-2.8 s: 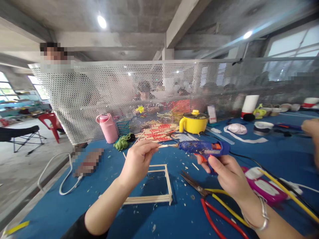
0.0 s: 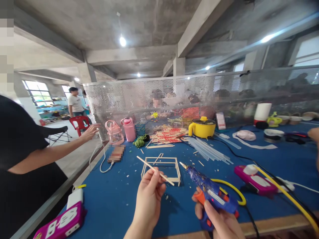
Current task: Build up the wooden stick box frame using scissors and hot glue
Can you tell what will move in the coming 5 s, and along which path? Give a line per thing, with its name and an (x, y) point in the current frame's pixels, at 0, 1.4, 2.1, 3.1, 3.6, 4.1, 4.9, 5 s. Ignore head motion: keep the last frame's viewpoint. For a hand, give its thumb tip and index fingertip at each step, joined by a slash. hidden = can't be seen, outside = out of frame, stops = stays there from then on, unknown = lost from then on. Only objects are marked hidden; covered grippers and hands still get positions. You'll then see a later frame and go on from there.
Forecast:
blue hot glue gun: (209, 189) (213, 202) (214, 202) (210, 191) (187, 141) (185, 143) (182, 146) (182, 146)
thin wooden stick: (156, 171) (161, 171) (162, 172) (141, 177) (156, 147) (159, 144) (158, 163) (159, 165)
left hand: (161, 169)/(158, 171) (157, 169)/(158, 168) (158, 170)/(159, 169) (159, 172)/(154, 171) (162, 146)/(160, 147) (164, 147)/(164, 149) unknown
right hand: (204, 200)/(199, 209) (210, 216)/(199, 214) (210, 216)/(198, 212) (206, 202)/(202, 189) (187, 143)/(187, 138) (159, 140)/(160, 147) (159, 164)/(161, 167) (159, 166)/(161, 169)

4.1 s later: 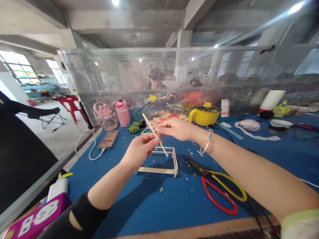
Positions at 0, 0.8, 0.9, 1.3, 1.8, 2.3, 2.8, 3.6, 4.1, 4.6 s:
thin wooden stick: (156, 135) (154, 155) (154, 157) (156, 161) (157, 164) (158, 167) stops
right hand: (156, 131)/(157, 138) (155, 156)/(157, 159) (155, 158)/(157, 161) (158, 162)/(158, 165) (159, 164)/(159, 167) (158, 167)/(158, 171) (159, 166)/(159, 172) (160, 168)/(158, 174) (159, 167)/(158, 174) (161, 169)/(154, 171)

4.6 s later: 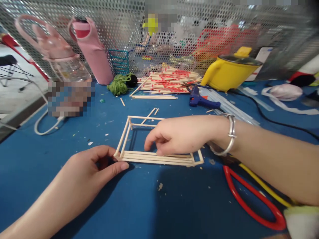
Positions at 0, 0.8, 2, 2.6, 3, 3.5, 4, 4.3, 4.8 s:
wooden stick box frame: (159, 142) (159, 142) (180, 153) (164, 151) (164, 152) (162, 149) (162, 153) (163, 152) (163, 149)
left hand: (129, 161)/(120, 164) (130, 161)/(119, 164) (168, 166)/(165, 167) (188, 161)/(183, 167) (190, 160)/(184, 168) (113, 149)/(108, 158) (131, 168)/(120, 177) (133, 164)/(121, 173) (129, 163)/(123, 170)
right hand: (162, 155)/(149, 155) (159, 155)/(150, 155) (217, 192)/(215, 184) (205, 171)/(195, 170) (203, 169)/(195, 169) (207, 160)/(201, 158) (197, 154)/(197, 164) (194, 155)/(198, 168) (191, 153)/(199, 166)

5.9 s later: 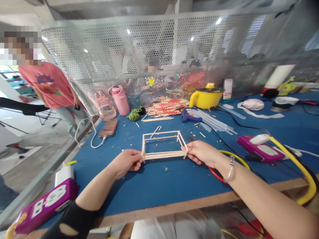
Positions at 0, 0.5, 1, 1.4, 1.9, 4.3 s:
wooden stick box frame: (164, 146) (164, 146) (163, 145) (163, 146) (162, 145) (168, 152)
left hand: (148, 154)/(143, 161) (136, 150)/(135, 146) (180, 162)/(177, 144) (173, 161)/(178, 168) (161, 153)/(163, 153) (150, 141)/(157, 144)
right hand: (179, 148)/(187, 155) (183, 145)/(186, 151) (189, 162)/(190, 148) (199, 149)/(195, 140) (187, 148)/(179, 142) unknown

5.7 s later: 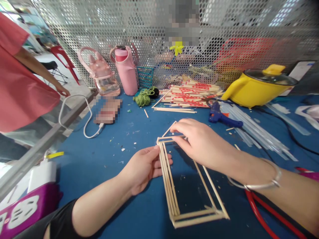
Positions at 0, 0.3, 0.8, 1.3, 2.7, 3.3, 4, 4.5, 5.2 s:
wooden stick box frame: (188, 179) (189, 180) (189, 180) (189, 179) (184, 173) (184, 171) (185, 173) (184, 175) (183, 178)
left hand: (161, 147)/(168, 150) (164, 147)/(171, 152) (160, 143)/(159, 144) (161, 144)/(166, 141) (168, 153)/(158, 142) (181, 188)/(172, 172) (180, 190)/(173, 173) (180, 191)/(173, 176) (157, 145)/(150, 136)
right hand: (175, 136)/(172, 138) (169, 155)/(165, 159) (164, 149)/(164, 160) (163, 150)/(162, 160) unknown

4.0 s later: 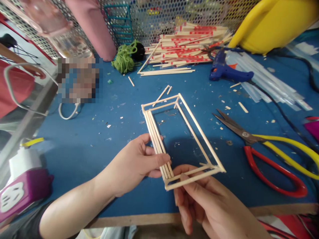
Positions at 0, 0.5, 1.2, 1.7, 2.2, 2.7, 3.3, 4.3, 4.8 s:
wooden stick box frame: (178, 140) (178, 142) (177, 145) (181, 144) (178, 142) (172, 143) (176, 142) (172, 140) (169, 140)
left hand: (173, 157)/(167, 141) (173, 158)/(167, 144) (144, 114)/(136, 107) (147, 133)/(147, 120) (138, 154)/(136, 137) (143, 156)/(136, 138) (143, 154)/(137, 139) unknown

